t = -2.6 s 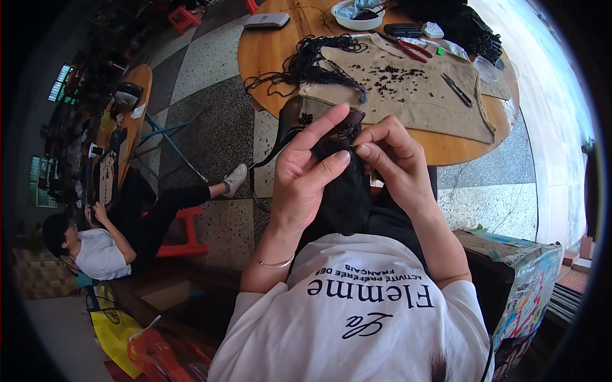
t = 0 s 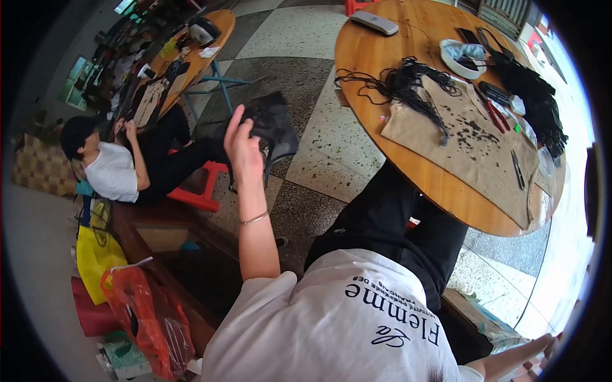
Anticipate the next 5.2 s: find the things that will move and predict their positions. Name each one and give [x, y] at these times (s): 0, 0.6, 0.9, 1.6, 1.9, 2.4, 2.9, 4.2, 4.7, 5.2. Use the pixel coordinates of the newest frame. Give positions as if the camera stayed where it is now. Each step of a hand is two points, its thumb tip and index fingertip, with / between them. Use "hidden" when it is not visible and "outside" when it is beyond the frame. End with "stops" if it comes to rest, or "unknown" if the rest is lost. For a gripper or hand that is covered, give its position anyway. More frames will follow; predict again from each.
black embroidered mesh shoe upper with strap: [266, 126] [365, 141] [379, 147] [381, 143] [378, 143] [375, 144] [385, 133] [424, 150] [425, 158] [430, 160]
thin sewing needle with black thread: hidden hidden [480, 152] [486, 142] [480, 136] [481, 136] [496, 137] [442, 191] stops
left hand: [249, 119]/[238, 106] [356, 142]/[353, 116] [371, 149]/[370, 130] [379, 147]/[374, 125] [375, 151]/[373, 128] [375, 151]/[370, 129] [396, 143]/[378, 104] [443, 203]/[450, 140] [440, 208]/[448, 152] [448, 213]/[452, 153]

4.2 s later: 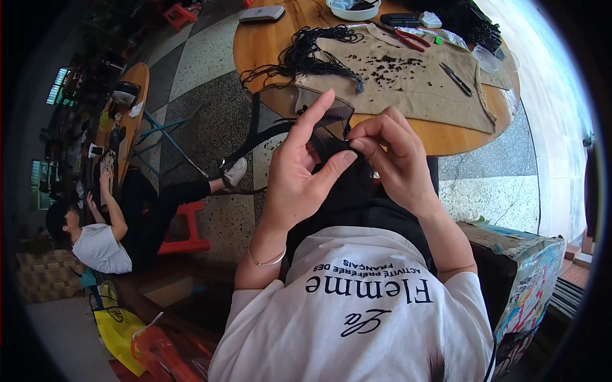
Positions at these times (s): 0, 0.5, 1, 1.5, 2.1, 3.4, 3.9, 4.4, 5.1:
black embroidered mesh shoe upper with strap: [304, 115] [321, 120] [325, 119] [325, 118] [328, 128] [214, 163] [270, 122] [323, 107] [323, 104]
thin sewing needle with black thread: [348, 140] [352, 142] [355, 144] [356, 149] hidden hidden hidden [411, 68] [417, 59]
left hand: [351, 152]/[326, 91] [358, 158]/[342, 102] [365, 158]/[345, 101] [365, 164]/[351, 107] [361, 158]/[347, 105] [207, 160]/[195, 150] [259, 129]/[247, 107] [324, 119]/[315, 97] [332, 110]/[315, 86]

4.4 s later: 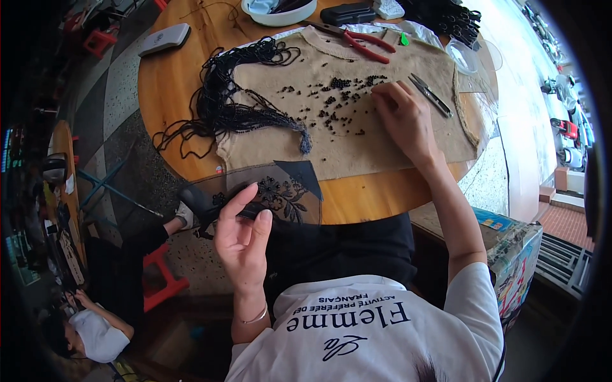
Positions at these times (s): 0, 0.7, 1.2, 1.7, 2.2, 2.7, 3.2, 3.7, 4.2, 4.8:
black embroidered mesh shoe upper with strap: [263, 197] [262, 196] [252, 228] [252, 257] [233, 261] [235, 261] [276, 257] [278, 264] [301, 258] [306, 257]
thin sewing needle with black thread: [370, 91] [382, 83] [299, 242] [306, 269] [311, 271] [316, 272] [321, 274] [321, 272] [334, 273] [339, 266]
left hand: [268, 214]/[249, 186] [275, 205]/[245, 169] [301, 249]/[261, 204] [301, 275]/[256, 230] [259, 275]/[201, 240] [257, 272]/[212, 235] [312, 276]/[285, 236] [313, 283]/[285, 243] [320, 283]/[299, 232] [330, 292]/[312, 246]
right hand: [380, 96]/[378, 91] [394, 95]/[385, 86] [322, 247]/[309, 244] [332, 273]/[323, 268] [341, 251]/[334, 246] [478, 203]/[471, 201] [341, 272]/[339, 275] [340, 272]/[336, 274] [346, 272]/[346, 273] [346, 268]/[348, 263]

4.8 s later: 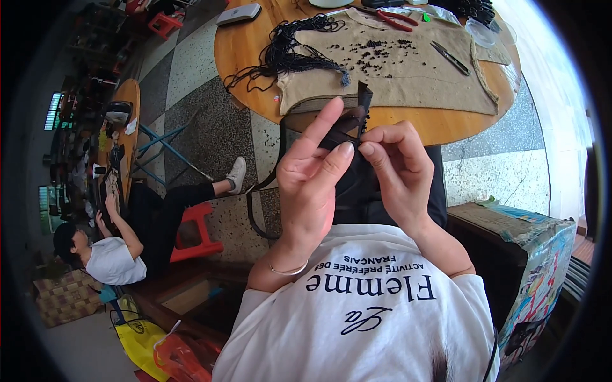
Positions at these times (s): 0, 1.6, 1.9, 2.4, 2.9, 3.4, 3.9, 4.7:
black embroidered mesh shoe upper with strap: [330, 117] [218, 140] [274, 119] [288, 106] [287, 105] [286, 106] [286, 108] [281, 109]
thin sewing needle with black thread: [359, 141] hidden [430, 64] [415, 49] [410, 47] [412, 47] [412, 46] [426, 37]
left hand: [347, 151]/[334, 102] [212, 137]/[194, 119] [262, 121]/[251, 99] [278, 114]/[267, 94] [277, 115]/[266, 96] [278, 117]/[268, 98] [279, 119]/[268, 100] [282, 117]/[261, 90]

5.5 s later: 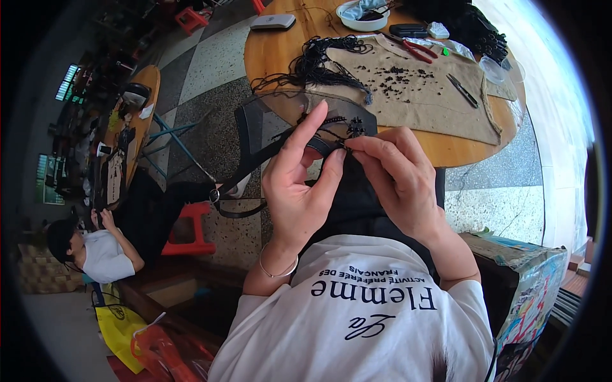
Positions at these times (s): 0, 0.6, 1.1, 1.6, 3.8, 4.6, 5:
black embroidered mesh shoe upper with strap: [304, 122] [317, 125] [332, 128] [324, 125] [197, 151] [321, 124] [326, 122]
thin sewing needle with black thread: [343, 144] [356, 153] [362, 158] hidden hidden [411, 89] [410, 90]
left hand: [340, 153]/[319, 105] [350, 163]/[344, 114] [355, 169]/[350, 117] [359, 165]/[349, 115] [168, 164]/[161, 158] [306, 135]/[293, 114] [312, 131]/[300, 112]
right hand: [365, 156]/[356, 141] [372, 155]/[368, 149] [373, 159]/[368, 155] [373, 153]/[375, 134] unknown

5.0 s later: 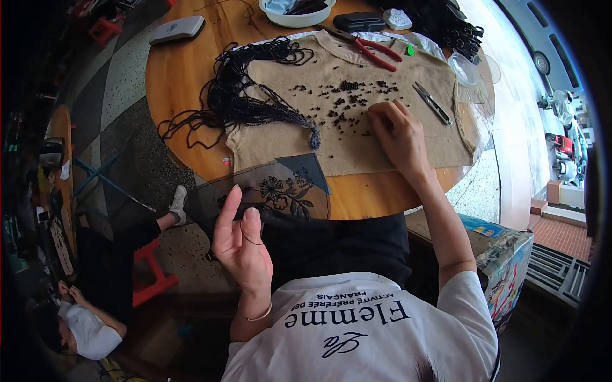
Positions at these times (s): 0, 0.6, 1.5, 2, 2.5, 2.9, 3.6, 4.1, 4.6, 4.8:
black embroidered mesh shoe upper with strap: [265, 194] [265, 194] [262, 199] [271, 195] [273, 191] [275, 190] [272, 194] [253, 202] [269, 292] [270, 313]
thin sewing needle with black thread: [366, 111] [366, 100] [345, 96] [361, 93] [365, 90] [357, 89] [345, 84] [408, 98] [324, 295] [330, 309]
left hand: [250, 212]/[228, 186] [251, 212]/[233, 188] [251, 216]/[235, 192] [256, 214]/[240, 190] [257, 212]/[243, 189] [259, 210]/[243, 187] [259, 215]/[244, 190] [262, 216]/[234, 180] [317, 302]/[274, 288] [323, 319]/[279, 314]
right hand: [376, 115]/[376, 110] [374, 107]/[372, 100] [364, 99]/[359, 90] [370, 100]/[369, 93] [373, 97]/[372, 90] [367, 95]/[366, 88] [363, 96]/[355, 85] [410, 113]/[407, 101] [340, 295]/[340, 294] [345, 310]/[346, 310]

